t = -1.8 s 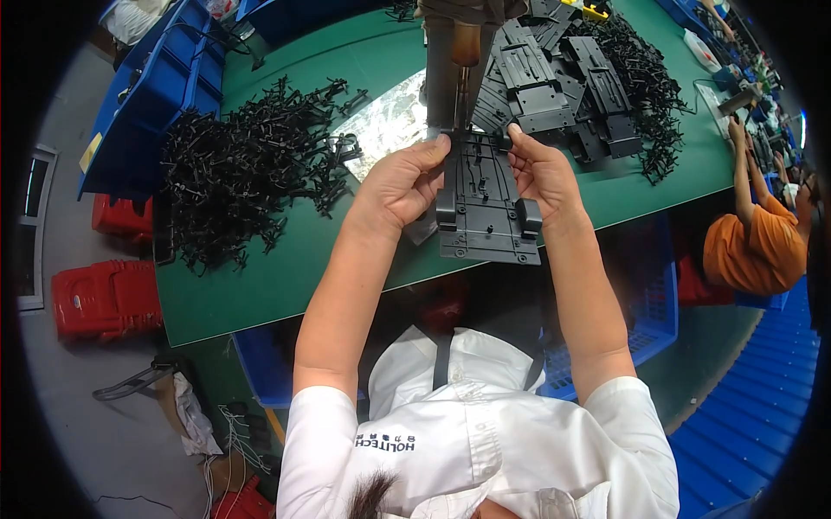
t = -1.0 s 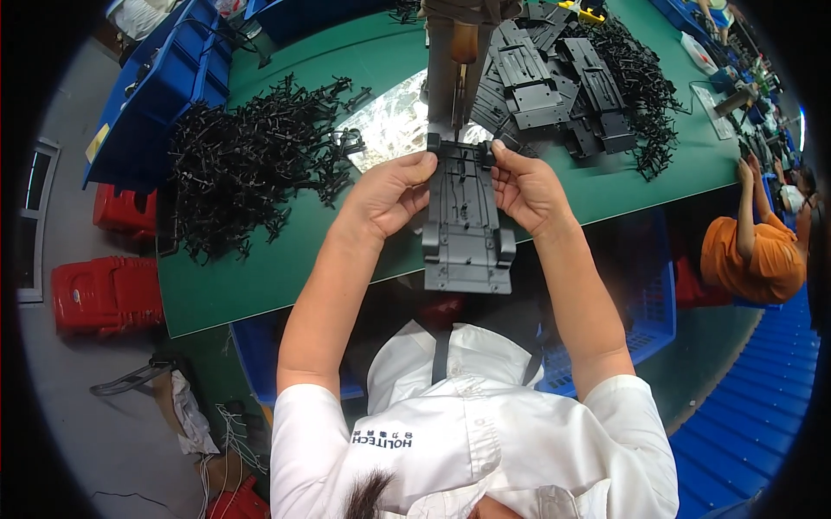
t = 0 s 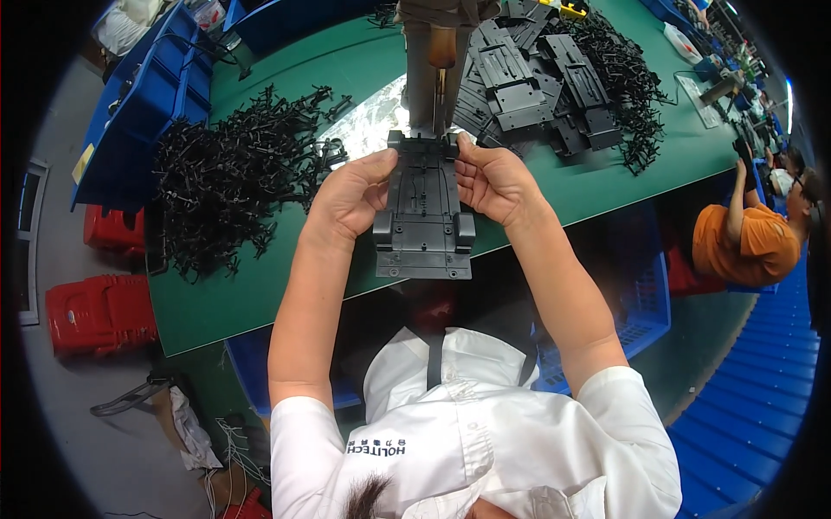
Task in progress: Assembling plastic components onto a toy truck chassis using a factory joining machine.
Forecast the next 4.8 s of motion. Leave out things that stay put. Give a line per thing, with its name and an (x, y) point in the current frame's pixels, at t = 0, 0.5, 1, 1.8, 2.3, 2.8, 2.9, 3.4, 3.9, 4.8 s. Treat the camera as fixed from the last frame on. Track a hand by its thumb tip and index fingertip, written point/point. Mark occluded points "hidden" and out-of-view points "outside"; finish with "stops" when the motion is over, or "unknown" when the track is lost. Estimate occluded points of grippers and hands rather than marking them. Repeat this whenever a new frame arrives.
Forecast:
black toy truck chassis: (423, 208) (421, 202) (421, 199) (423, 192) (421, 184) (426, 184) (427, 184) (429, 187) (428, 202) (404, 335)
left hand: (391, 155)/(399, 153) (388, 149)/(397, 147) (390, 143)/(397, 144) (390, 141)/(397, 143) (389, 140)/(400, 145) (391, 137)/(401, 142) (390, 137)/(400, 141) (394, 136)/(401, 139) (395, 151)/(402, 152) (370, 297)/(374, 260)
right hand: (459, 135)/(451, 146) (455, 128)/(454, 143) (455, 124)/(457, 144) (456, 120)/(459, 137) (457, 121)/(454, 134) (457, 120)/(454, 135) (457, 120)/(456, 136) (458, 119)/(458, 137) (462, 131)/(455, 144) (436, 255)/(415, 265)

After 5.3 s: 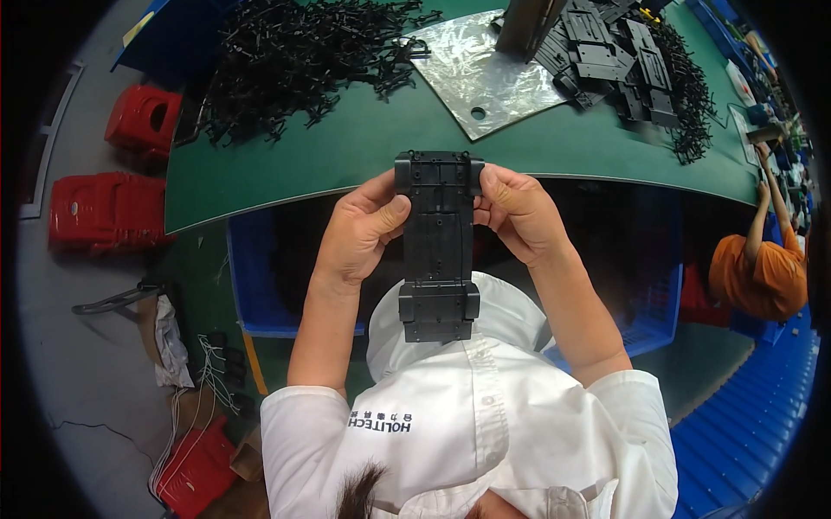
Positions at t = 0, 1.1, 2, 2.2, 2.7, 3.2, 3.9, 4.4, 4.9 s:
black toy truck chassis: (438, 244) (369, 246) (316, 314) hidden hidden hidden hidden hidden hidden
black toy truck chassis: (648, 56) (648, 56) hidden hidden hidden hidden (647, 63) (699, 107) (492, 213)
small black plastic component: hidden hidden hidden hidden hidden hidden hidden (268, 146) (296, 159)
left hand: (412, 196)/(417, 165) (328, 216)/(324, 190) (295, 309)/(284, 305) (294, 278)/(290, 276) (324, 239)/(324, 238) (254, 171)/(239, 160) (274, 141)/(262, 135) (275, 139)/(267, 131) (305, 180)/(299, 172)
right hand: (486, 167)/(460, 174) (418, 251)/(419, 219) (444, 239)/(442, 245) (463, 228)/(459, 236) (459, 232)/(460, 238) (469, 256)/(462, 252) (658, 101)/(667, 103) (714, 146)/(706, 134) (544, 233)/(531, 222)

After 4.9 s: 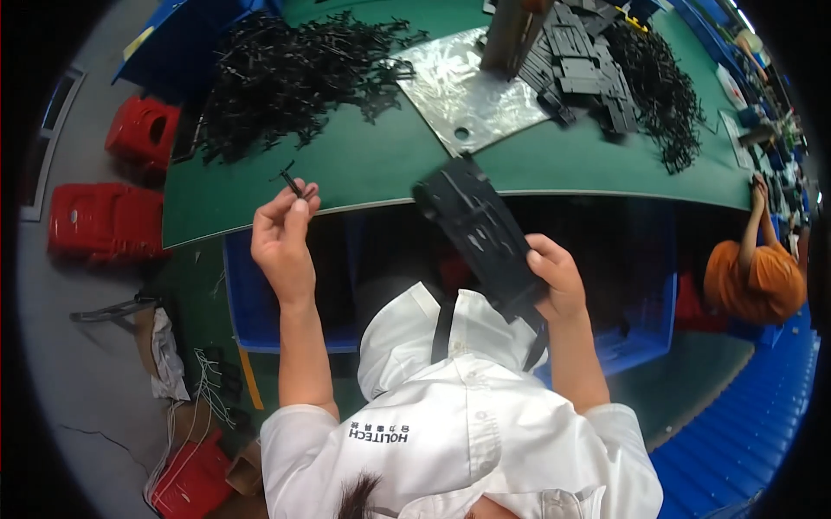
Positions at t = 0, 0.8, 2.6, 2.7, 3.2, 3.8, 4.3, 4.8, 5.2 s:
black toy truck chassis: (480, 236) (446, 217) (444, 222) (444, 222) (434, 219) (440, 217) (439, 221) (438, 225) (425, 231)
small black plastic component: (291, 182) (380, 219) hidden hidden hidden hidden hidden hidden hidden
left hand: (300, 202)/(294, 194) (384, 255)/(381, 232) (377, 217)/(394, 196) (377, 217)/(395, 196) (378, 225)/(393, 204) (379, 230)/(395, 212) (378, 230)/(396, 214) (383, 228)/(394, 211) (394, 220)/(366, 189)
right hand: (533, 255)/(520, 243) (492, 233)/(484, 225) (495, 247)/(489, 239) (495, 248)/(488, 239) (492, 260)/(486, 250) (493, 271)/(486, 262) stops

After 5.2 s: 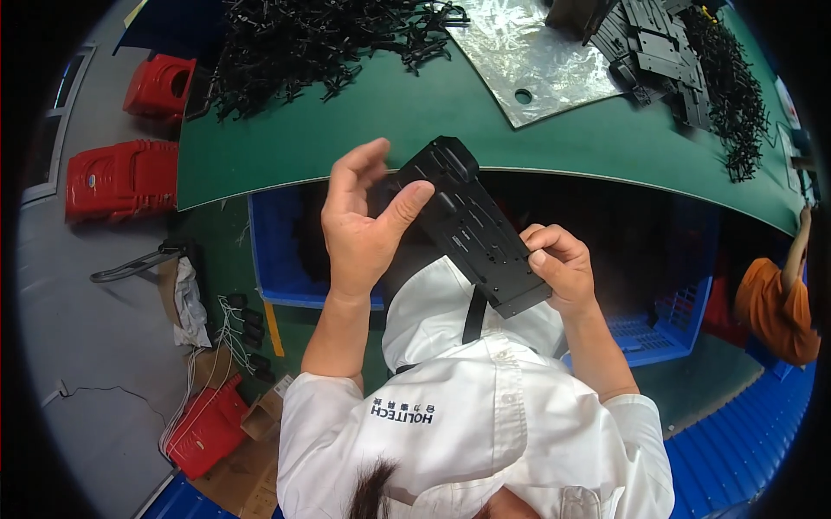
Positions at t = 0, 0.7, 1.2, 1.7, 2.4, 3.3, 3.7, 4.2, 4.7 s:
black toy truck chassis: (470, 226) (493, 266) (495, 282) (496, 279) stops
left hand: (429, 190)/(397, 151) (497, 238)/(492, 209) (505, 264)/(499, 233) (487, 249)/(489, 231) (497, 269)/(484, 215) (489, 255)/(480, 225) (490, 257)/(481, 229) (485, 242)/(481, 222) (486, 261)/(480, 213)
right hand: (533, 257)/(528, 250) (518, 217)/(508, 182) (522, 240)/(514, 213) (523, 236)/(517, 213) (524, 231)/(518, 210) (523, 239)/(519, 215) (524, 242)/(520, 218) (519, 233)/(516, 211) (521, 227)/(516, 207)

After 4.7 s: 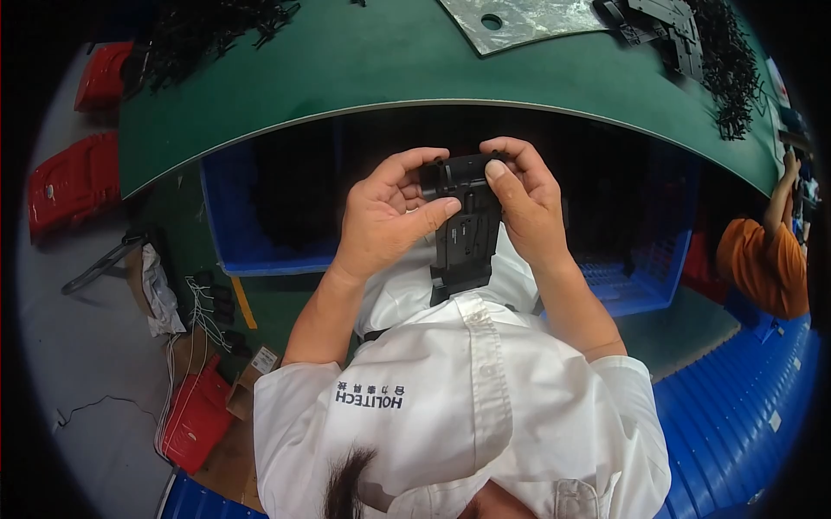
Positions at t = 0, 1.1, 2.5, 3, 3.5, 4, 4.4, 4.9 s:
black toy truck chassis: (465, 223) (467, 222) (526, 215) (512, 219) (505, 220) (503, 217) (530, 203) (535, 204)
left hand: (453, 209)/(443, 154) (445, 186)/(467, 141) (505, 135)/(512, 145) (496, 145)/(501, 145) (483, 154)/(485, 149) (482, 154)/(487, 141) (515, 115)/(525, 108) (528, 97)/(536, 109)
right hand: (492, 168)/(486, 146) (483, 204)/(504, 174) (584, 156)/(552, 146) (569, 159)/(540, 149) (555, 162)/(532, 154) (553, 164)/(528, 140) (587, 142)/(560, 121) (604, 137)/(574, 114)

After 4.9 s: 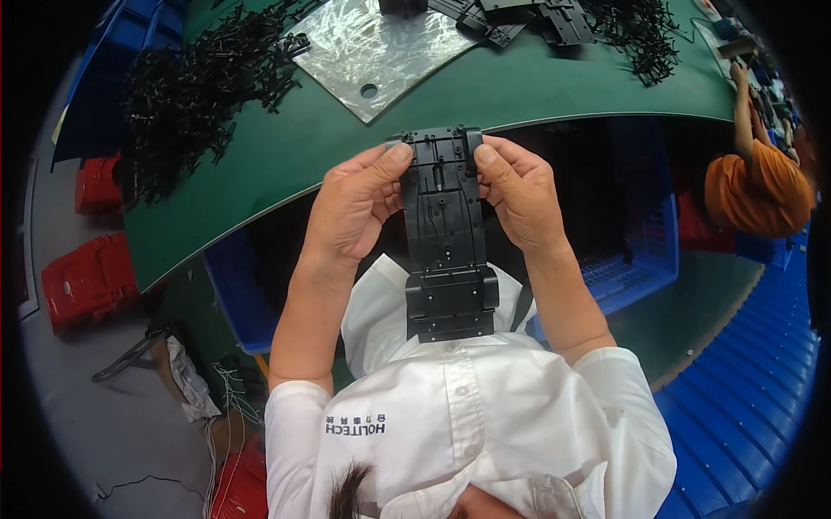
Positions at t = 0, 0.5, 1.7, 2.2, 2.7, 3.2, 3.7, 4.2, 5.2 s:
black toy truck chassis: (444, 231) (426, 243) (348, 270) (350, 275) (365, 278) (418, 239) (422, 240) (434, 240) (448, 172)
left hand: (402, 147)/(421, 151) (405, 165)/(414, 152) (388, 211)/(399, 216) (392, 222)/(412, 221) (394, 215)/(414, 215) (388, 181)/(375, 158) (372, 177)/(397, 181) (382, 176)/(405, 175) (379, 71)/(407, 84)
right hand: (486, 148)/(461, 139) (446, 174)/(446, 157) (420, 211)/(408, 197) (418, 237)/(424, 209) (425, 203)/(409, 188) (447, 187)/(433, 152) (458, 166)/(439, 146) (454, 150)/(438, 142) (477, 53)/(463, 55)

